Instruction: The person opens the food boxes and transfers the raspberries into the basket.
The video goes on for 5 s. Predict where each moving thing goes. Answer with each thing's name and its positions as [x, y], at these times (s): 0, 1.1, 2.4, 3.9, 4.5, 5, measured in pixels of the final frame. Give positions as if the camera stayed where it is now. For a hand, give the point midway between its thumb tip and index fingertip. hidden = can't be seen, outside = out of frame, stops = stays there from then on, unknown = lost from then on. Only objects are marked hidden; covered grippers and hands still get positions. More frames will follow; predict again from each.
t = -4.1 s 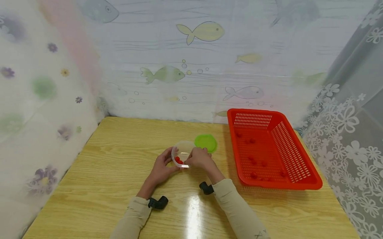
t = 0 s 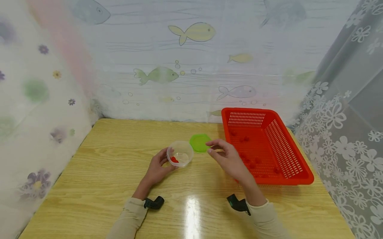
red raspberry: [175, 160] [175, 160] [175, 160] [174, 155] [182, 147] [191, 141]
right hand: [205, 147] [175, 152] [174, 158] [174, 154] [181, 147] [190, 142]

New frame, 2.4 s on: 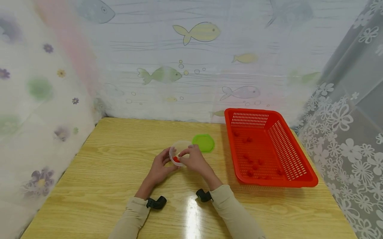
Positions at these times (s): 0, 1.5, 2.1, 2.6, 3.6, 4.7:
red raspberry: [177, 159] [177, 155] [185, 147] [193, 142] [224, 136] [267, 145]
right hand: [177, 158] [177, 154] [184, 147] [193, 142] [224, 135] [265, 143]

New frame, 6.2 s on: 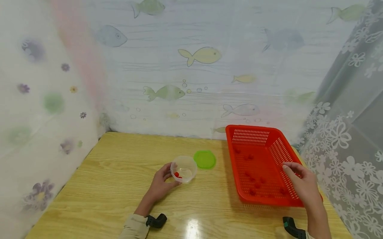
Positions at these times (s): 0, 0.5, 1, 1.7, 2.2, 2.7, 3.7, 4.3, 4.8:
red raspberry: [177, 174] [177, 174] [177, 174] [177, 174] [177, 174] [177, 174] [177, 171] [178, 164] [185, 159]
right hand: [281, 165] [279, 165] [249, 163] [184, 166] [178, 169] [176, 173] [174, 171] [176, 167] [183, 160]

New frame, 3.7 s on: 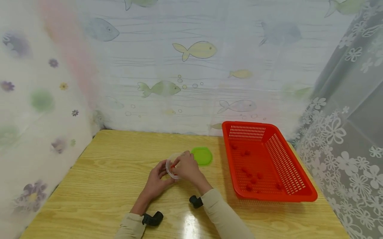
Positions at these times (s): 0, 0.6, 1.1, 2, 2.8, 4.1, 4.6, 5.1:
red raspberry: [173, 169] [174, 162] [181, 156] [192, 150] [234, 142] [267, 148] [269, 154] [272, 157]
right hand: [171, 169] [172, 164] [179, 158] [190, 151] [231, 143] [262, 148] [266, 153] [269, 157]

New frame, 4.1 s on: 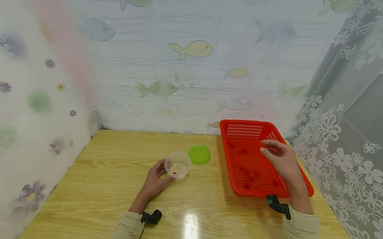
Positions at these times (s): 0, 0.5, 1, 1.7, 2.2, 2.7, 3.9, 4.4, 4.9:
red raspberry: [263, 146] [266, 151] [269, 155] [264, 186] stops
right hand: [259, 146] [263, 151] [266, 154] [255, 160] [201, 174] [180, 165] [173, 168] [172, 166] [171, 171]

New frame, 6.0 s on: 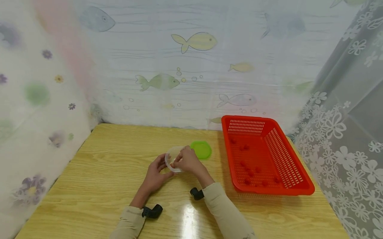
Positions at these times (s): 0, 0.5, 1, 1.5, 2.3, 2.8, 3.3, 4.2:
red raspberry: [174, 165] [173, 159] [179, 154] [189, 149] [220, 139] [241, 140] [258, 143] [259, 170]
right hand: [172, 165] [172, 159] [179, 155] [189, 150] [219, 139] [239, 140] [256, 142] [262, 145]

